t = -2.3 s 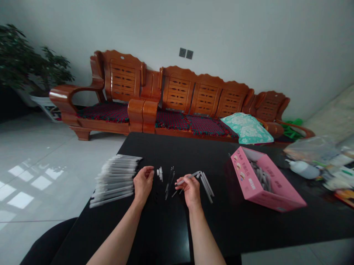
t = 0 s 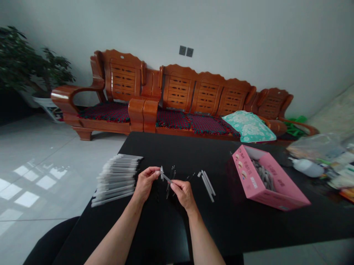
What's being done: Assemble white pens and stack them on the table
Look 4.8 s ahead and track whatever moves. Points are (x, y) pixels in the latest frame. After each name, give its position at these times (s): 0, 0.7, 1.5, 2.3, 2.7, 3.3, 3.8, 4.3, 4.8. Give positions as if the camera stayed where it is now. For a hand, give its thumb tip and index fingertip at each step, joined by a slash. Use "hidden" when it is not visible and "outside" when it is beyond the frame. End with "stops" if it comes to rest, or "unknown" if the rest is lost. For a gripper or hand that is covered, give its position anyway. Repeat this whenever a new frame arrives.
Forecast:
translucent white pen: (171, 182) (170, 182) (166, 178) (121, 164) hidden hidden hidden hidden hidden
translucent white pen barrel: (210, 183) (210, 183) (210, 183) (210, 183) (210, 183) (208, 181) (210, 179) (191, 178) (193, 178)
left hand: (160, 172)/(160, 169) (162, 172)/(163, 169) (157, 168)/(157, 165) (108, 161)/(105, 161) (107, 162)/(103, 163) (150, 168)/(152, 166) (152, 171)/(155, 170) (158, 175)/(160, 174) (173, 190)/(171, 188)
right hand: (172, 184)/(167, 187) (170, 185)/(166, 186) (175, 180)/(171, 180) (180, 177)/(177, 178) (180, 177)/(177, 178) (212, 184)/(209, 184) (212, 182)/(211, 184) (189, 178)/(189, 179) (191, 177)/(191, 178)

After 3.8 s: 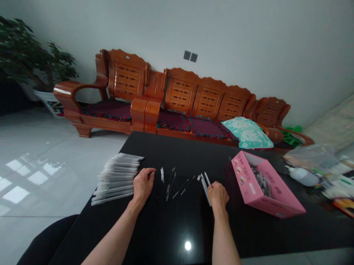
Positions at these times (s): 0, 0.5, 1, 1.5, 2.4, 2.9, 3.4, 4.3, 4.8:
translucent white pen barrel: (210, 183) (191, 181) (194, 181) (195, 181) (197, 179) (197, 179) (189, 179) stops
thin black ink refill: hidden (170, 187) (173, 184) (175, 183) (175, 180) (175, 180) (176, 180) hidden hidden
small black pen tip: hidden hidden hidden hidden hidden hidden hidden (162, 185) (167, 178)
left hand: (153, 172)/(156, 171) (158, 176)/(160, 175) (172, 192)/(171, 190) (170, 189)/(169, 190) (167, 182)/(169, 182) (166, 182)/(168, 182) (171, 173)/(176, 168) (161, 185)/(161, 186) (167, 181)/(167, 179)
right hand: (211, 186)/(210, 187) (189, 181)/(189, 182) (191, 180)/(191, 181) (192, 180)/(192, 180) (195, 178)/(194, 177) (194, 178)/(194, 177) (185, 178)/(184, 178) stops

